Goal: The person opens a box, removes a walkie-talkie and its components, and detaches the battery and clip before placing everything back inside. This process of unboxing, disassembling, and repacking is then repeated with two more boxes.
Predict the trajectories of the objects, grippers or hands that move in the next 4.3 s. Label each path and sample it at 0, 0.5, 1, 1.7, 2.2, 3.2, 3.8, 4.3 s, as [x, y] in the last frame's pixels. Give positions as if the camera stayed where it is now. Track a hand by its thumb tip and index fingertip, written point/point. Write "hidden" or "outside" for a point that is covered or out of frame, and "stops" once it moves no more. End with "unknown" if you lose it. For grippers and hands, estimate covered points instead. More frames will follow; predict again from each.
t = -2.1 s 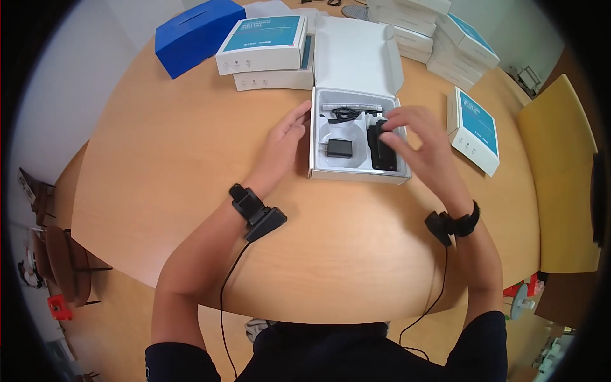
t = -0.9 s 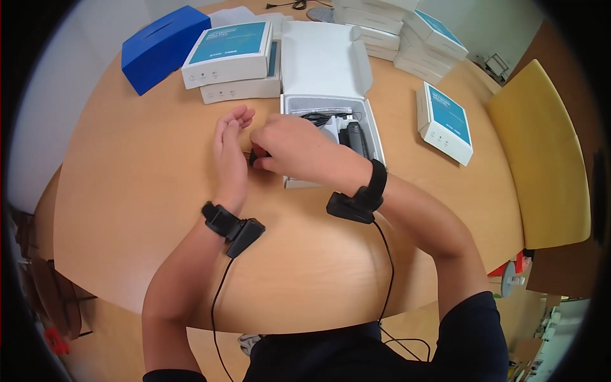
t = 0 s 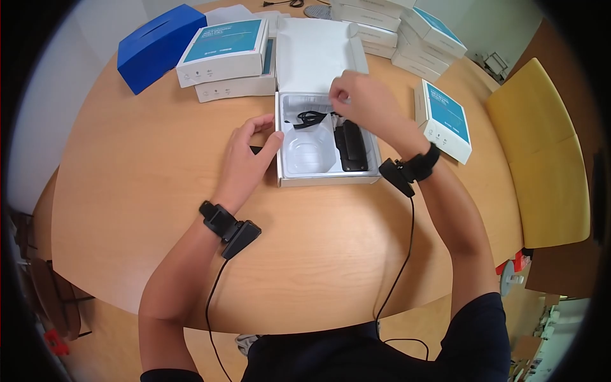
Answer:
antenna in clear plastic sleeve: [315, 101] [378, 104] [377, 107] stops
coiled black USB cable: [311, 117] [311, 117] [310, 117] [344, 65] [376, 102] hidden hidden hidden
black wrist strap: [300, 126] [300, 126] [300, 126] [300, 126] [300, 126] [300, 126] [307, 124] [312, 115]
right hand: [336, 99]/[337, 97] [383, 108]/[385, 110] [342, 109]/[340, 106] [365, 76]/[364, 74] [388, 110]/[389, 110] [342, 111]/[345, 111] [342, 109]/[348, 110] [345, 104]/[347, 102]

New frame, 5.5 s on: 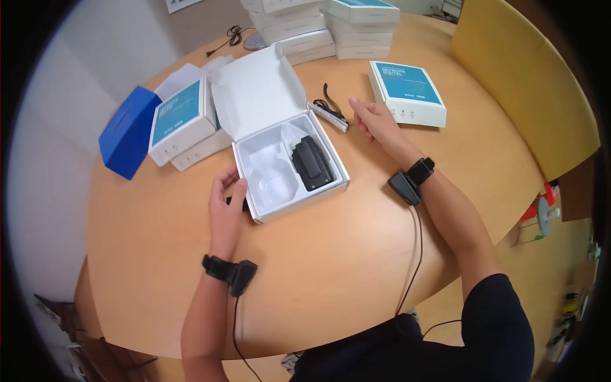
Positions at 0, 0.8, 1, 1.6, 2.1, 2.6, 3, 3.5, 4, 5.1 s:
black USB power adapter: [237, 202] [237, 202] [237, 202] [237, 202] [232, 197] [279, 178] [284, 191] stops
left hand: [242, 181]/[236, 168] [293, 154]/[285, 143] [310, 155]/[299, 140] [250, 158]/[249, 153] [232, 206]/[224, 189] [272, 192]/[273, 171] [274, 196]/[281, 179] [318, 121]/[323, 113] [330, 120]/[341, 115] [338, 122]/[336, 124]
right hand: [351, 99]/[359, 125] [356, 99]/[364, 128] [357, 98]/[364, 128] [355, 100]/[363, 128] [354, 100]/[363, 128] [353, 101]/[362, 128] [354, 101]/[363, 129] [356, 99]/[361, 129] [361, 97]/[361, 128] [365, 95]/[361, 129]

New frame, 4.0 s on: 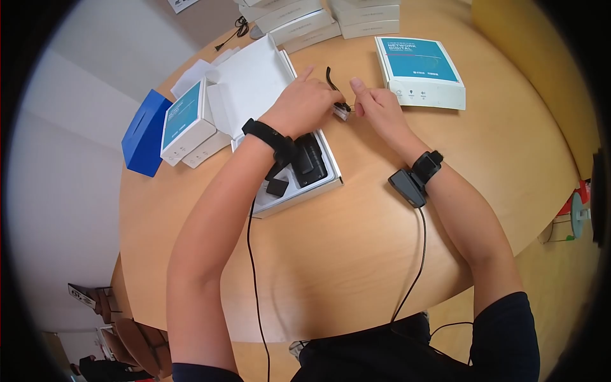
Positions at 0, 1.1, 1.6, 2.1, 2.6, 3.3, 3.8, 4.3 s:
coiled black USB cable: [343, 106] [343, 106] [343, 106] [343, 106] [343, 106] [343, 106] [343, 106] [331, 121]
black wrist strap: [329, 77] [317, 80] [318, 83] [342, 82] [245, 79] [263, 124] [250, 134] [236, 144]
left hand: [326, 109]/[338, 102] [336, 109]/[336, 111] [334, 118]/[337, 115] [339, 87]/[334, 83] [253, 76]/[252, 69] [274, 136]/[282, 128] [302, 111]/[308, 106] [321, 111]/[315, 114]

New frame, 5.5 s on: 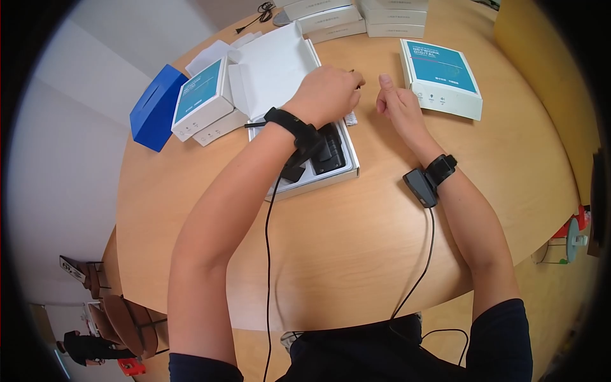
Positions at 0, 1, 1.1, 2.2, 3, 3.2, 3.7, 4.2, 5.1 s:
antenna in clear plastic sleeve: [349, 117] [349, 117] [349, 117] [362, 94] [282, 122] [272, 110] stops
coiled black USB cable: [357, 84] [307, 117] [306, 118] hidden [287, 116] stops
black walkie-talkie body: [327, 150] [327, 150] [327, 150] [327, 150] [327, 150] [327, 150] [327, 150] [327, 150] [273, 112]
black battery pack with belt clip: [328, 153] [328, 153] [328, 153] [328, 153] [328, 153] [328, 153] [328, 153] [328, 153] [277, 117]
left hand: [355, 92]/[357, 87] [287, 128]/[289, 124] [287, 124]/[289, 123] [359, 107]/[356, 107] [272, 132]/[276, 119] [271, 151]/[275, 122] [259, 157]/[272, 118] [264, 146]/[266, 109] [250, 109]/[264, 94]
right hand: [383, 76]/[383, 112] [381, 77]/[384, 111] [381, 76]/[384, 111] [382, 76]/[383, 111] [381, 77]/[383, 112] [380, 77]/[383, 112] [375, 80]/[383, 113] [319, 121]/[334, 109] [286, 88]/[288, 95]

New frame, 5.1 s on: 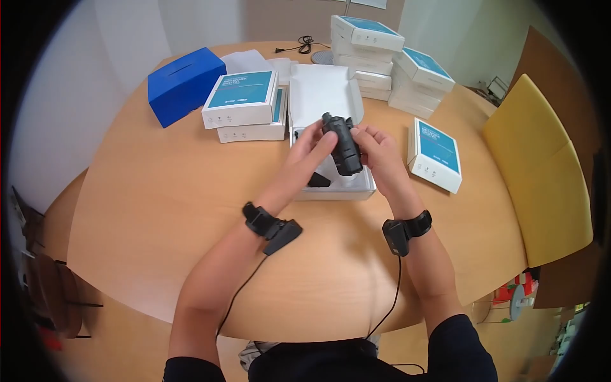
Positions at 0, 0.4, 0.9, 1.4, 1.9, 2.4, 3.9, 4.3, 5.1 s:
black walkie-talkie body: [342, 143] [307, 134] [315, 134] [316, 135] [317, 137] [314, 137] [315, 130] [324, 135] [319, 145]
black battery pack with belt clip: [347, 148] [309, 135] [317, 136] [319, 138] [319, 140] [316, 140] [319, 133] [328, 135] [322, 147]
left hand: [328, 132]/[328, 125] [281, 109]/[311, 118] [286, 105]/[320, 118] [288, 100]/[309, 113] [295, 103]/[308, 114] [286, 102]/[307, 116] [278, 104]/[311, 115] [291, 106]/[315, 120] [288, 113]/[308, 125]
right hand: [354, 129]/[346, 134] [328, 148]/[324, 145] [325, 155]/[317, 145] [320, 160]/[312, 160] [319, 164]/[314, 165] [319, 162]/[310, 160] [324, 159]/[325, 148] [337, 153]/[346, 146] [335, 166]/[334, 164]

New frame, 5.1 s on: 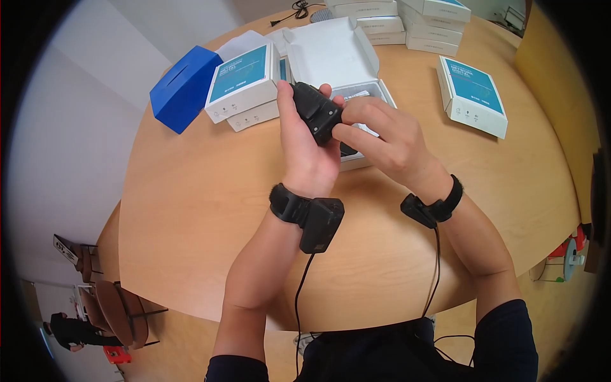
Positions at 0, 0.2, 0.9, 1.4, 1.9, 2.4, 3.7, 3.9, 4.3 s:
black walkie-talkie body: [316, 113] [316, 114] [313, 112] [318, 103] [299, 91] [289, 81] [308, 62] [312, 59] [316, 63]
black battery pack with belt clip: [319, 115] [319, 116] [315, 115] [328, 109] [341, 102] [392, 41] [359, 93] [360, 98] [361, 107]
left hand: [278, 84]/[310, 90] [281, 86]/[310, 92] [274, 81]/[310, 88] [279, 74]/[316, 79] [255, 77]/[296, 68] [252, 71]/[284, 56] [344, 76]/[309, 32] [361, 77]/[319, 38] [359, 76]/[324, 43]
right hand: [350, 131]/[345, 129] [351, 132]/[344, 130] [350, 137]/[344, 137] [329, 139]/[339, 101] [352, 125]/[350, 85] [431, 39]/[375, 40] [349, 114]/[349, 54] [346, 115]/[350, 50] [344, 119]/[349, 51]

